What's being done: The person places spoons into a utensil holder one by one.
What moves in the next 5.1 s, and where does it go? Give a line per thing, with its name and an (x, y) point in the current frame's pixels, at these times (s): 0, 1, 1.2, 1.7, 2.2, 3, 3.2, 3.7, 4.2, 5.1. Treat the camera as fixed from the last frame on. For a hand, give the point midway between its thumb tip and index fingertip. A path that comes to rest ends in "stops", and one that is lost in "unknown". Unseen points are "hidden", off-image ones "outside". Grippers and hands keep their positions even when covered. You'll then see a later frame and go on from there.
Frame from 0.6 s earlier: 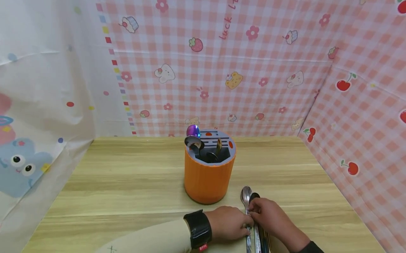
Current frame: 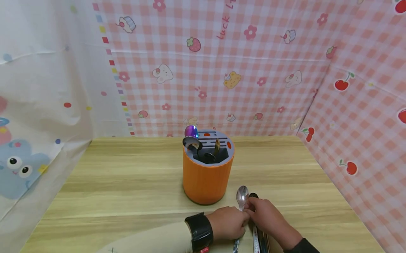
large silver spoon: (240, 217) (241, 207) (243, 202) (247, 185) (246, 159) (231, 121) (230, 125) (226, 135) (222, 142) (202, 143)
left hand: (240, 224) (242, 212) (243, 210) (246, 197) (244, 173) (226, 139) (224, 141) (222, 143) (227, 149) (246, 188)
right hand: (242, 207) (241, 195) (242, 191) (245, 177) (243, 152) (229, 121) (226, 125) (223, 136) (227, 142) (245, 175)

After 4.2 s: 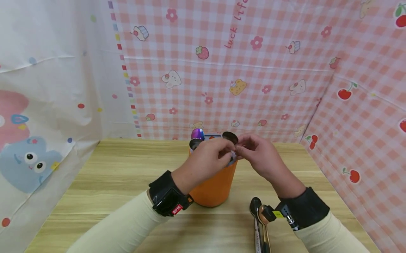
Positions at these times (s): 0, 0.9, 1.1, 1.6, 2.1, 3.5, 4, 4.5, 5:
large silver spoon: (227, 145) (211, 143) stops
copper spoon: (266, 234) (266, 234) (266, 234) (266, 234) (266, 234) (268, 233) (266, 229) (264, 224) (261, 216)
left hand: (232, 152) (250, 191) (251, 201) (251, 217) (252, 227) (262, 242) (264, 243) (262, 240) (257, 225)
right hand: (232, 145) (249, 179) (250, 188) (251, 204) (251, 217) (262, 219) (259, 216) (259, 207) (259, 196)

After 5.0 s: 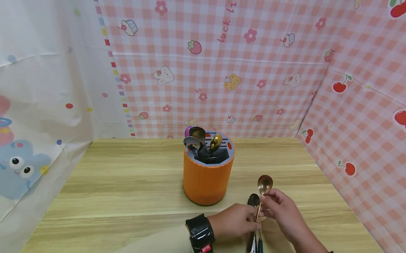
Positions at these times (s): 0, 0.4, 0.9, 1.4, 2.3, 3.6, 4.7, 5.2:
copper spoon: (258, 213) (255, 200) (251, 170) (246, 134) (230, 135) (202, 145) stops
left hand: (254, 222) (254, 210) (249, 184) (240, 155) (224, 147) (246, 172) (250, 211) (250, 217)
right hand: (256, 192) (254, 180) (251, 154) (248, 122) (231, 125) (243, 164) (250, 204) (252, 210)

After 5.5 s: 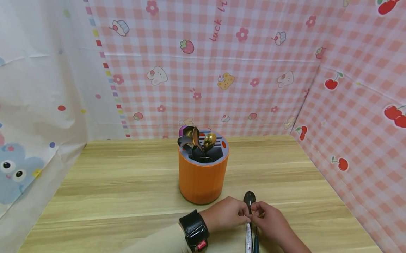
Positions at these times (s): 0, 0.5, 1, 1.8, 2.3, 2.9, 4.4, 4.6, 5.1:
black spoon: (251, 221) (251, 222) (250, 221) (249, 218) (249, 210) (252, 198) (233, 129) (230, 125) (225, 128)
left hand: (246, 216) (246, 221) (243, 224) (242, 225) (246, 216) (248, 206) (230, 146) (227, 140) (219, 144)
right hand: (247, 209) (245, 211) (244, 212) (243, 209) (246, 196) (250, 176) (231, 110) (228, 107) (224, 114)

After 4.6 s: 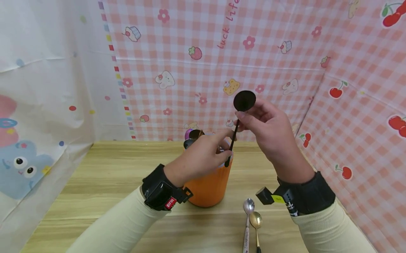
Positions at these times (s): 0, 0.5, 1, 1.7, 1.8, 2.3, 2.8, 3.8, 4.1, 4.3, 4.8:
black spoon: (236, 129) (230, 132) (227, 140) (228, 143) stops
left hand: (233, 143) (224, 147) (220, 150) (230, 164) (232, 168) (241, 189) (243, 205) (245, 229) (245, 231) (245, 233) (240, 234)
right hand: (235, 112) (231, 118) (229, 121) (240, 146) (240, 153) (245, 178) (244, 195) (246, 216) stops

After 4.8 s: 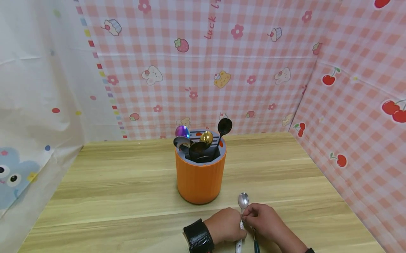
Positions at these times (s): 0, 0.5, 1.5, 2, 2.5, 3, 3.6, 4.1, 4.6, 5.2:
silver spoon with white patterned handle: (241, 223) (239, 218) (244, 199) (241, 183) (234, 165) (227, 143) (220, 133) (217, 137) (219, 146) (218, 145)
left hand: (236, 229) (234, 225) (241, 202) (238, 188) (231, 172) (225, 153) (219, 137) (214, 144) (217, 148) (239, 181)
right hand: (241, 214) (239, 210) (241, 186) (237, 170) (230, 155) (225, 135) (217, 127) (216, 132) (221, 132) (236, 159)

